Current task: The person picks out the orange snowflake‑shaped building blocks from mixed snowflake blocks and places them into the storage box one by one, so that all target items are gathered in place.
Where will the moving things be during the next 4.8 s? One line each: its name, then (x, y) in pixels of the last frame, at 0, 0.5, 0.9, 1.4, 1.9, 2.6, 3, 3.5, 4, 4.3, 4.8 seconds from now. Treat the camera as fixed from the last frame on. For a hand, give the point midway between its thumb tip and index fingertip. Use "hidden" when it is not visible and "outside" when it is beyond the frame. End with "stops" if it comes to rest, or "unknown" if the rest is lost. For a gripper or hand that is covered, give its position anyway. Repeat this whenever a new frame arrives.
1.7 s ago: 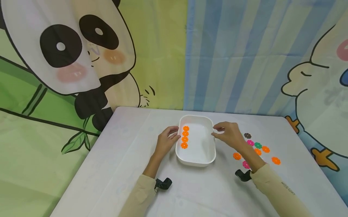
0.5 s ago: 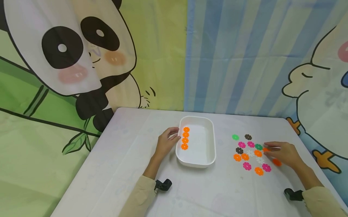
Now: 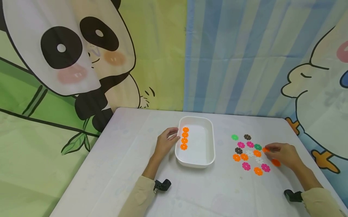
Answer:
orange snowflake block: (266, 150) (266, 150) (268, 150) (262, 142) (239, 132) (198, 133) (187, 141) (182, 153) stops
right hand: (265, 152) (265, 152) (266, 152) (261, 143) (238, 132) (196, 134) (185, 144) (178, 153) stops

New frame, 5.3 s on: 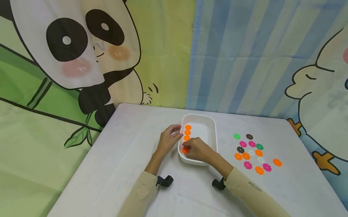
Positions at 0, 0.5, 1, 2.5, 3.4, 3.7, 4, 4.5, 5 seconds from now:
right hand: (182, 151) (193, 139) (229, 133) (277, 165) stops

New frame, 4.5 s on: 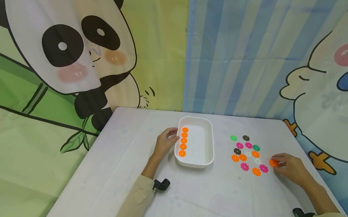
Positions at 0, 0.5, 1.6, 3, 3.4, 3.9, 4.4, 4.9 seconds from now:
orange snowflake block: (274, 163) (273, 162) (214, 117) (189, 125) (190, 128) stops
right hand: (273, 166) (273, 165) (214, 117) (188, 126) (189, 130) (189, 131) (190, 130) (189, 127)

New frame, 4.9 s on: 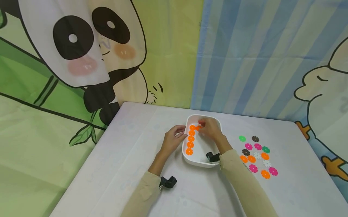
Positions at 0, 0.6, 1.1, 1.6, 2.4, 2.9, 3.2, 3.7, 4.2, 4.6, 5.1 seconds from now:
orange snowflake block: (265, 156) (265, 156) (265, 156) (265, 156) (266, 155) (267, 155) (268, 155) (273, 153) (275, 154) stops
right hand: (197, 126) (219, 110) (255, 132) (263, 154) (265, 157) (266, 156) (268, 156) (274, 155) stops

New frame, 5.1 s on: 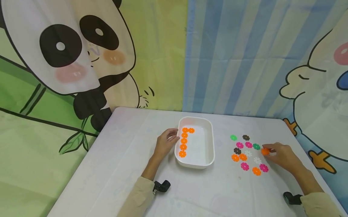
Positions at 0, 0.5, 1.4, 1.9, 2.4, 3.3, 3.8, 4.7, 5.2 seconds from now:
orange snowflake block: (265, 151) (246, 135) (201, 113) (191, 113) (188, 120) (189, 128) (190, 134) stops
right hand: (263, 153) (245, 136) (200, 114) (190, 113) (186, 120) (186, 129) (188, 134) stops

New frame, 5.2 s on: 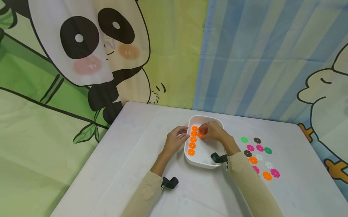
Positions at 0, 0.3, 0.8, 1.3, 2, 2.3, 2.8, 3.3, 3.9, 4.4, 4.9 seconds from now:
right hand: (199, 135) (199, 135) (202, 123) (226, 126) (252, 151) (254, 156) (253, 161) stops

